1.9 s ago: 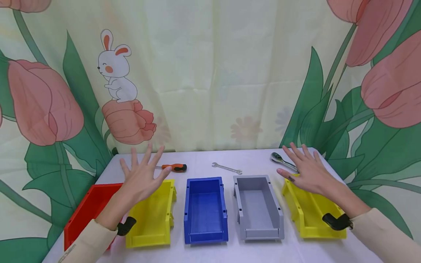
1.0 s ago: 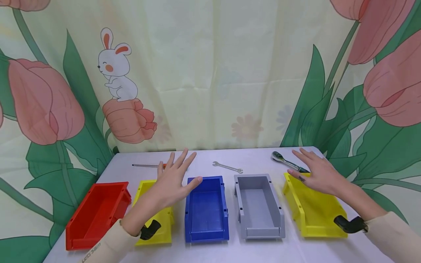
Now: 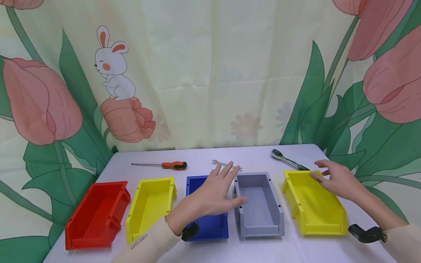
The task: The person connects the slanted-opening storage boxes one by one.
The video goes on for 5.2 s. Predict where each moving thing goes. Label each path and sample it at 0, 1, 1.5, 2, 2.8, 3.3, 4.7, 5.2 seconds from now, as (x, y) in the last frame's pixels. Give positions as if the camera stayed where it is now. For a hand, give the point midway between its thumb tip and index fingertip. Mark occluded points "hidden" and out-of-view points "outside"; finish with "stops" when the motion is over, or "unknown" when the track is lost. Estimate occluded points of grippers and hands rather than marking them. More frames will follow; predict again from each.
yellow storage bin: (314, 204) (314, 204) (314, 204) (314, 203) (315, 203) (315, 199) (305, 192) (306, 191)
left hand: (245, 183) (252, 191) (249, 197) (249, 201) (254, 204) unknown
right hand: (316, 172) (326, 183) (328, 191) (330, 194) (331, 193) (332, 189) (320, 181) (322, 181)

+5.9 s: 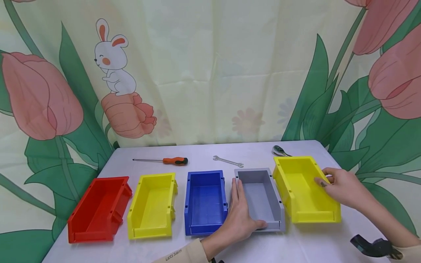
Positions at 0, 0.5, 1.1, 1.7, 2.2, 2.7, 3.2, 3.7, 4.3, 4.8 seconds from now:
yellow storage bin: (307, 190) (305, 191) (305, 192) (305, 192) (305, 192) (305, 192) (303, 194) (301, 197) stops
right hand: (322, 180) (322, 182) (320, 179) (301, 166) (283, 178) (282, 178) (280, 181) (279, 184) (277, 187) (278, 187)

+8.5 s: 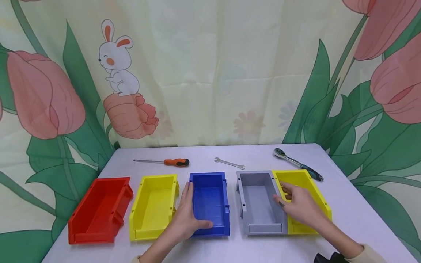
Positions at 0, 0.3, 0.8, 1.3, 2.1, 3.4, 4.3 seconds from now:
yellow storage bin: (301, 202) (301, 203) (303, 201) (302, 193) (294, 192) stops
gray storage bin: (261, 203) (261, 203) (263, 202) (262, 195) (252, 194) stops
right hand: (279, 191) (280, 194) (283, 193) (283, 186) (275, 184) (273, 185) (271, 187)

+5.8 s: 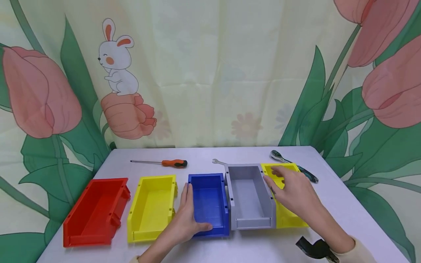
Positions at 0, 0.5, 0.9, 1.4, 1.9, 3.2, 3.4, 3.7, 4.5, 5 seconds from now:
yellow storage bin: (290, 195) (290, 195) (290, 195) (288, 197) (288, 198) (285, 202) stops
right hand: (268, 175) (230, 185) (229, 187) (228, 190) (228, 191) unknown

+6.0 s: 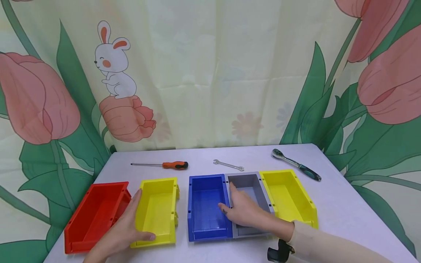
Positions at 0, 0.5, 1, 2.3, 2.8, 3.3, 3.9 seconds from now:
yellow storage bin: (288, 202) (288, 202) (290, 195) (292, 179) stops
gray storage bin: (250, 205) (250, 205) (254, 200) (257, 183) stops
blue storage bin: (210, 207) (210, 208) (215, 204) (218, 189) stops
yellow storage bin: (156, 211) (158, 211) (161, 210) (175, 207) stops
left hand: (151, 212) (153, 212) (157, 211) (171, 208) (172, 207) unknown
right hand: (226, 194) (226, 195) (231, 192) (235, 177) stops

